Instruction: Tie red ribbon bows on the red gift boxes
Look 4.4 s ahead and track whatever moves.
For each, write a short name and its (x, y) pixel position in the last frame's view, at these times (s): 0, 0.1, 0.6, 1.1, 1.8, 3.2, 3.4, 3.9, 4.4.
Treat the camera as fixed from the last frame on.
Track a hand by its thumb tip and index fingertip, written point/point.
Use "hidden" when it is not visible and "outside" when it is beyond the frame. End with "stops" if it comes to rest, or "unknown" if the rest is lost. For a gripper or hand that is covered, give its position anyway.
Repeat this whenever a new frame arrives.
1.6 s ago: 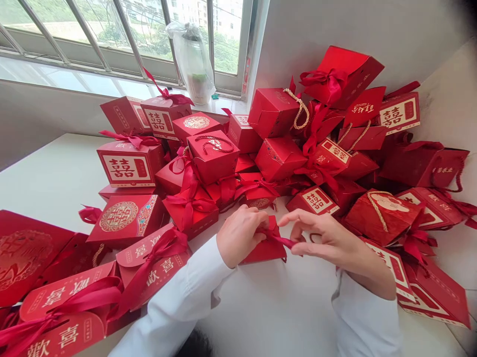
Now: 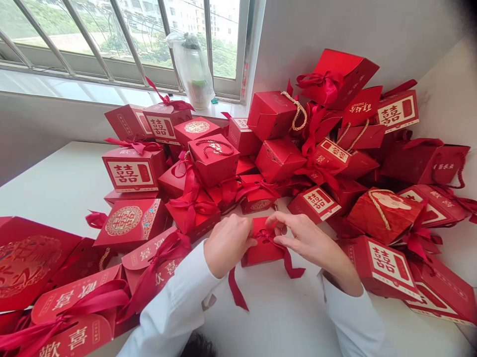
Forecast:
small red gift box: (262, 242) (263, 242) (264, 241) (265, 242) (265, 243) (265, 245) (263, 255) (266, 257) (268, 260)
red satin ribbon: (265, 236) (267, 236) (270, 236) (271, 237) (269, 236) (275, 236) (277, 244) (281, 248) (282, 252)
left hand: (252, 241)/(246, 243) (251, 241)/(246, 244) (259, 234)/(245, 244) (253, 238)/(244, 244) (260, 244)/(253, 249) (268, 240)/(276, 237) (268, 250)/(276, 250) (276, 246)/(275, 241) (276, 251)/(278, 248)
right hand: (276, 236)/(267, 231) (278, 235)/(268, 229) (274, 233)/(268, 220) (277, 233)/(268, 220) (280, 234)/(271, 222) (285, 237)/(275, 221) (284, 243)/(275, 224) (293, 249)/(283, 227) (296, 253)/(289, 233)

